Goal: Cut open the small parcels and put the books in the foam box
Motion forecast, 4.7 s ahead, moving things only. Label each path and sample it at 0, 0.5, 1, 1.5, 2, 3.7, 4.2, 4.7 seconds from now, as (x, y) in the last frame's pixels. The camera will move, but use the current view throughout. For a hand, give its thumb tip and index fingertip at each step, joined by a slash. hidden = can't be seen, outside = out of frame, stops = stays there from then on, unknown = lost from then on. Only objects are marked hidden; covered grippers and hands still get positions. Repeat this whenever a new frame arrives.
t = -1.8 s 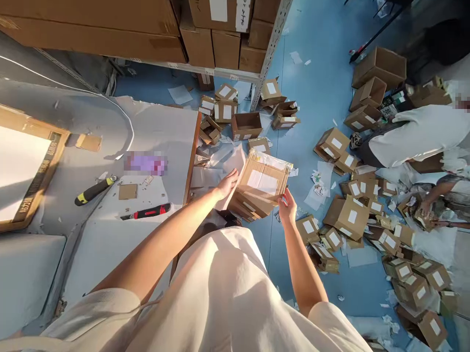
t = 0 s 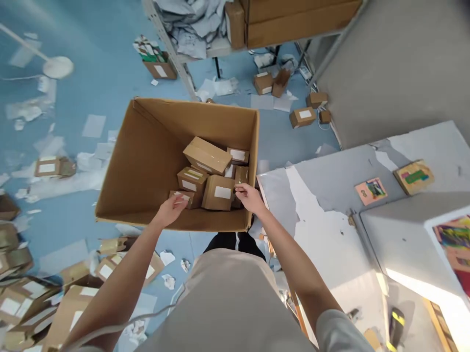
large taped cardboard parcel: (207, 155) (207, 155) (207, 153) (184, 141) (147, 125) (325, 181) stops
medium taped cardboard parcel: (218, 193) (218, 193) (218, 193) (218, 193) (218, 193) (218, 193) (215, 190) (208, 185)
left hand: (189, 202)/(186, 197) (183, 160)/(179, 157) (193, 154)/(187, 154) (159, 153)/(150, 148) (79, 154)/(45, 124) (240, 197)/(239, 188) (207, 194)/(209, 196) (201, 190)/(198, 194)
right hand: (237, 191)/(234, 185) (224, 172)/(226, 171) (216, 169)/(224, 167) (207, 159)/(221, 153) (232, 174)/(247, 147) (308, 165)/(334, 139) (204, 178)/(213, 171) (216, 173)/(221, 171)

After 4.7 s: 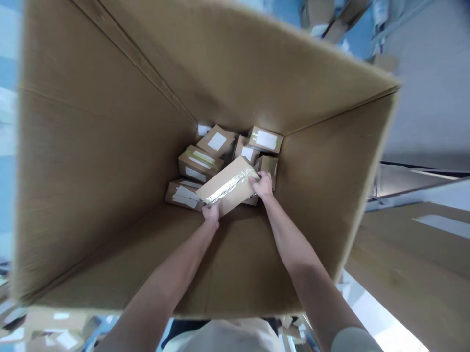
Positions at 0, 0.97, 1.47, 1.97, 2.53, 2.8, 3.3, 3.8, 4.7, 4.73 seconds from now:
medium taped cardboard parcel: (228, 187) outside outside (469, 336) outside stops
small taped parcel with white labels: (199, 164) (199, 164) (199, 164) (199, 164) (199, 164) (199, 164) (201, 164) (203, 167) outside outside

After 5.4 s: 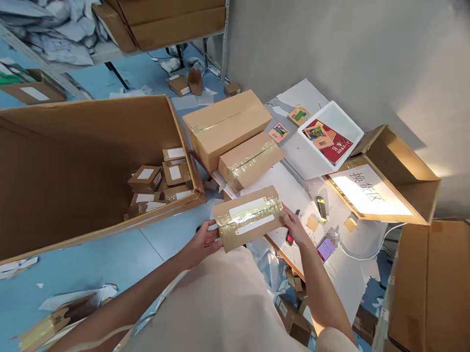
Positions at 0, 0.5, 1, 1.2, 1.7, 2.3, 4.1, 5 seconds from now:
small taped parcel with white labels: (248, 217) (270, 194) (276, 204) (274, 204) (272, 202) (273, 201) (276, 199) (271, 205)
left hand: (222, 241)/(221, 224) (270, 214)/(258, 196) (274, 193)/(271, 176) (271, 194)/(269, 177) (264, 206)/(262, 188) (272, 186)/(267, 188) (271, 196)/(268, 182) (269, 185)/(264, 188)
right hand: (284, 214)/(275, 202) (306, 185)/(297, 178) (296, 219)/(302, 216) (289, 221)/(300, 218) (285, 230)/(297, 221) (303, 217)/(296, 222) unknown

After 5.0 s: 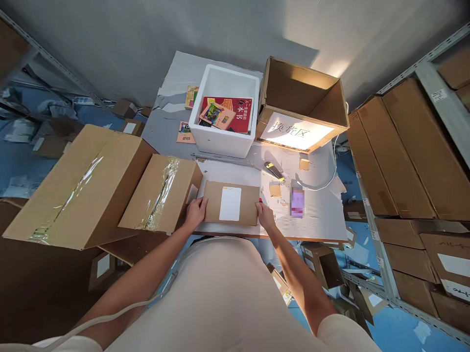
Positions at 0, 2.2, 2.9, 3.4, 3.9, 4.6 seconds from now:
small taped parcel with white labels: (231, 203) (229, 196) (228, 193) (230, 195) (230, 195) (234, 196)
red and black utility knife: (261, 201) (248, 185) (197, 191) (239, 195) (281, 204) (287, 203)
left hand: (206, 198)/(208, 201) (221, 211)/(221, 199) (221, 211)/(221, 200) (222, 212)/(221, 200) (221, 212)/(220, 200) (230, 214)/(225, 182)
right hand: (258, 202)/(254, 210) (258, 195)/(256, 180) (233, 200)/(217, 192) (272, 198)/(253, 195) (293, 215)/(279, 203) (276, 213)/(272, 201)

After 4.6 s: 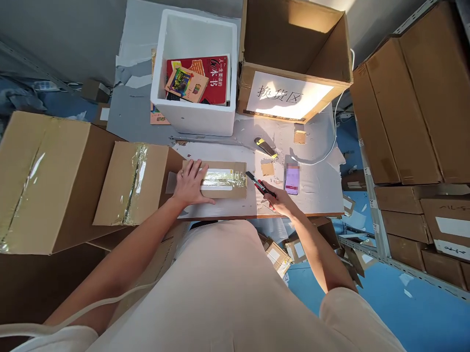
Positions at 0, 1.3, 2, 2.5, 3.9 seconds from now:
red and black utility knife: (262, 189) (250, 187) (253, 195) (250, 203) (264, 183)
left hand: (215, 200)/(206, 166) (219, 185)/(203, 166) (209, 163)/(206, 151) (207, 153)/(209, 149) (218, 196)/(204, 163)
right hand: (265, 195)/(261, 182) (250, 185)/(251, 184) (249, 194)/(250, 193) (250, 199)/(249, 196) (262, 188)/(255, 172)

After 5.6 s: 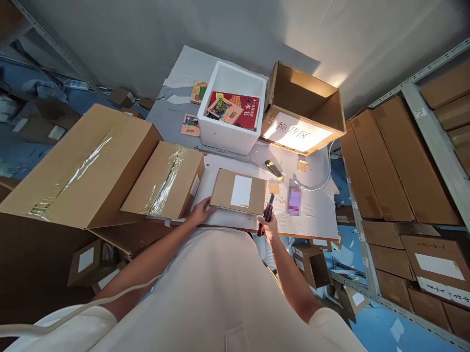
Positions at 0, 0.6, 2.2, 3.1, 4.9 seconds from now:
red and black utility knife: (266, 215) (275, 187) (259, 189) (277, 208) (257, 218)
left hand: (218, 209)/(214, 199) (228, 198)/(225, 187) (228, 200)/(230, 193) (235, 203)/(239, 171) unknown
right hand: (259, 217)/(263, 213) (269, 191)/(271, 194) (268, 197)/(252, 191) (277, 214)/(276, 199) (258, 214)/(258, 210)

